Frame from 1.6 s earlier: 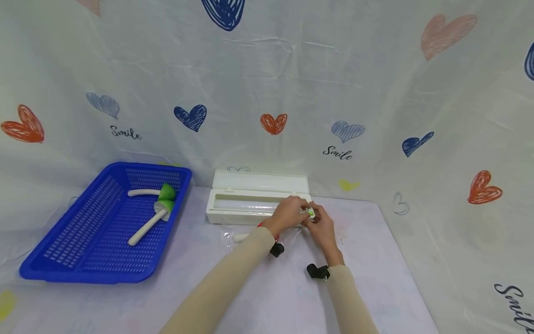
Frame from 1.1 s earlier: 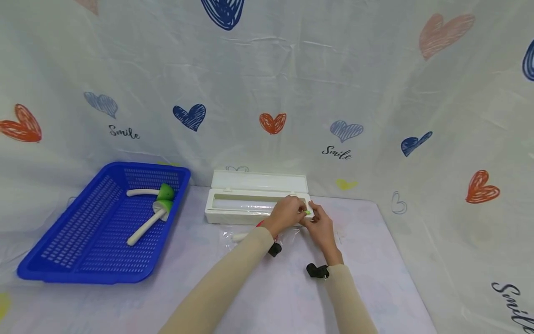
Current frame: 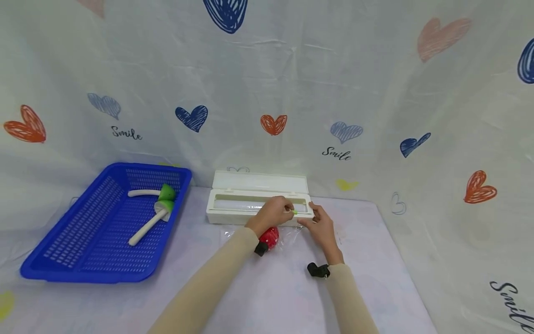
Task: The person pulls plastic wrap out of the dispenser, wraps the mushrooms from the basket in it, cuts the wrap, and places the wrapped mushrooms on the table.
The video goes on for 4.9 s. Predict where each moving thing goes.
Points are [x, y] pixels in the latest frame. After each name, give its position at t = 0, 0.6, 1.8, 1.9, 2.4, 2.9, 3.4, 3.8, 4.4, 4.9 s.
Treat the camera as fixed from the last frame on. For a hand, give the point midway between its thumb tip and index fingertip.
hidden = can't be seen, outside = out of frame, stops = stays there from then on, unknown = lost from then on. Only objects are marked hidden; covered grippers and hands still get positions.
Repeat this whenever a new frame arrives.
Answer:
small green slide cutter: [295, 212] [294, 213] [278, 212] [276, 212] [267, 211] [262, 210] [246, 210] [235, 210] [223, 208] [212, 209]
left hand: [292, 214] [293, 215] [276, 215] [272, 214] [264, 214] [258, 215] [243, 213] [232, 211] [220, 211] [208, 210]

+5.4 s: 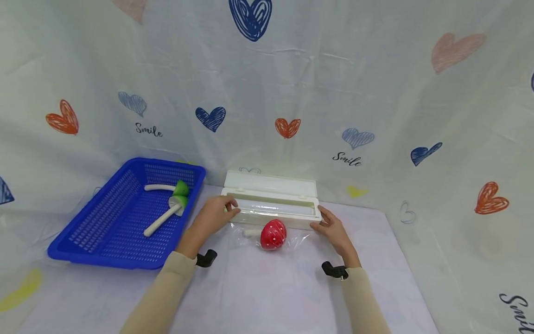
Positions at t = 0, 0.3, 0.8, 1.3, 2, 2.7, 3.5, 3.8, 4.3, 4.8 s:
red-capped toy mushroom: [269, 235] [269, 235] [267, 239] [269, 248] [269, 245] [269, 237] [279, 242] [291, 246] [311, 242] [333, 239]
clear plastic wrap sheet: [270, 235] [270, 235] [271, 240] [271, 249] [271, 247] [269, 238] [277, 243] [290, 247] [310, 243] [332, 239]
left hand: [235, 212] [246, 239] [249, 246] [244, 251] [245, 250] [245, 244] [249, 251] [263, 254] [283, 253] [305, 250]
right hand: [313, 217] [314, 220] [281, 244] [284, 245] [284, 245] [286, 240] [290, 238] [303, 237] [325, 240] [348, 234]

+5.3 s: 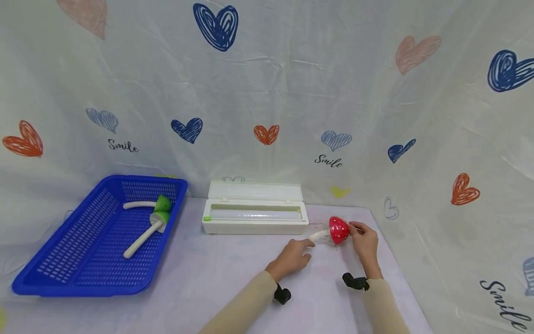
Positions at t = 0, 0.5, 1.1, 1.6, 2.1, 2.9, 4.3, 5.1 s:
left hand: [311, 254] [289, 242] [236, 221] [229, 224] [230, 219] [230, 219] [231, 221] [230, 225]
right hand: [351, 226] [348, 218] [292, 210] [274, 223] [275, 220] [275, 222] [282, 221] [282, 224]

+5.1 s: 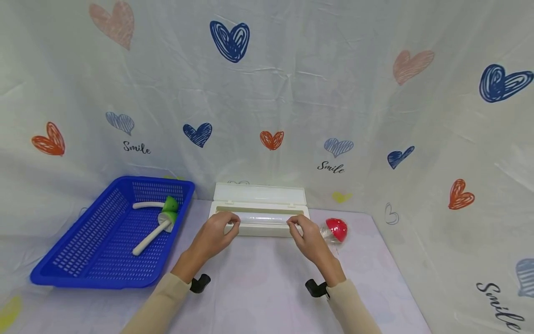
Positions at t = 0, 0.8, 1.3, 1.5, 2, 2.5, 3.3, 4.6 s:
clear plastic wrap sheet: [263, 221] [264, 226] [264, 231] [264, 232] [265, 235] [265, 241] [262, 253] [259, 260]
left hand: [235, 225] [233, 235] [232, 241] [232, 243] [232, 248] [234, 264] [236, 296] [229, 298]
right hand: [285, 226] [289, 236] [291, 243] [291, 245] [293, 250] [294, 259] [289, 287] [283, 292]

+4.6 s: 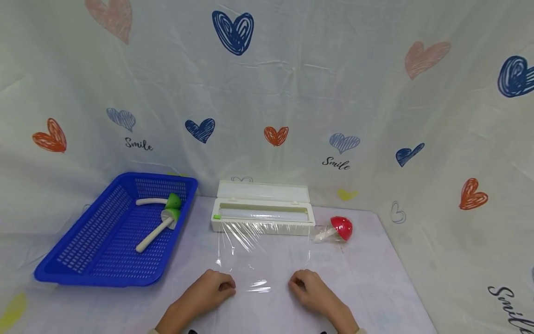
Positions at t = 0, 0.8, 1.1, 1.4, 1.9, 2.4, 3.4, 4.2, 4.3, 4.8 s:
green-capped toy mushroom: [166, 223] [166, 223] [166, 223] [166, 223] [166, 223] [168, 220] [162, 209] [182, 191] [189, 191] [230, 206]
left hand: [232, 297] [215, 277] [191, 235] [172, 207] [160, 211] [157, 225] [145, 216] [166, 198] [175, 199] [217, 213]

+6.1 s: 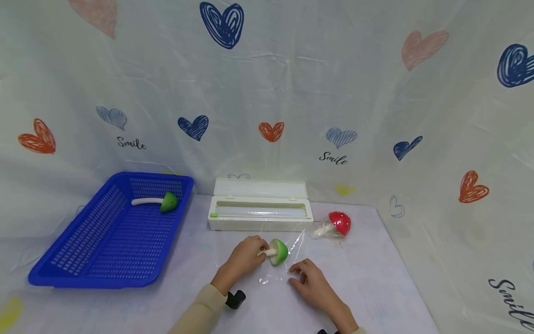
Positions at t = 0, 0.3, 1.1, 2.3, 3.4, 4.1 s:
clear plastic wrap sheet: [269, 261] [270, 260] [269, 260] [268, 257] [255, 256] [256, 250]
left hand: [264, 256] [264, 257] [264, 258] [263, 257] [219, 293] [229, 249]
right hand: [288, 280] [294, 281] [297, 277] [278, 252] [271, 251] [271, 251]

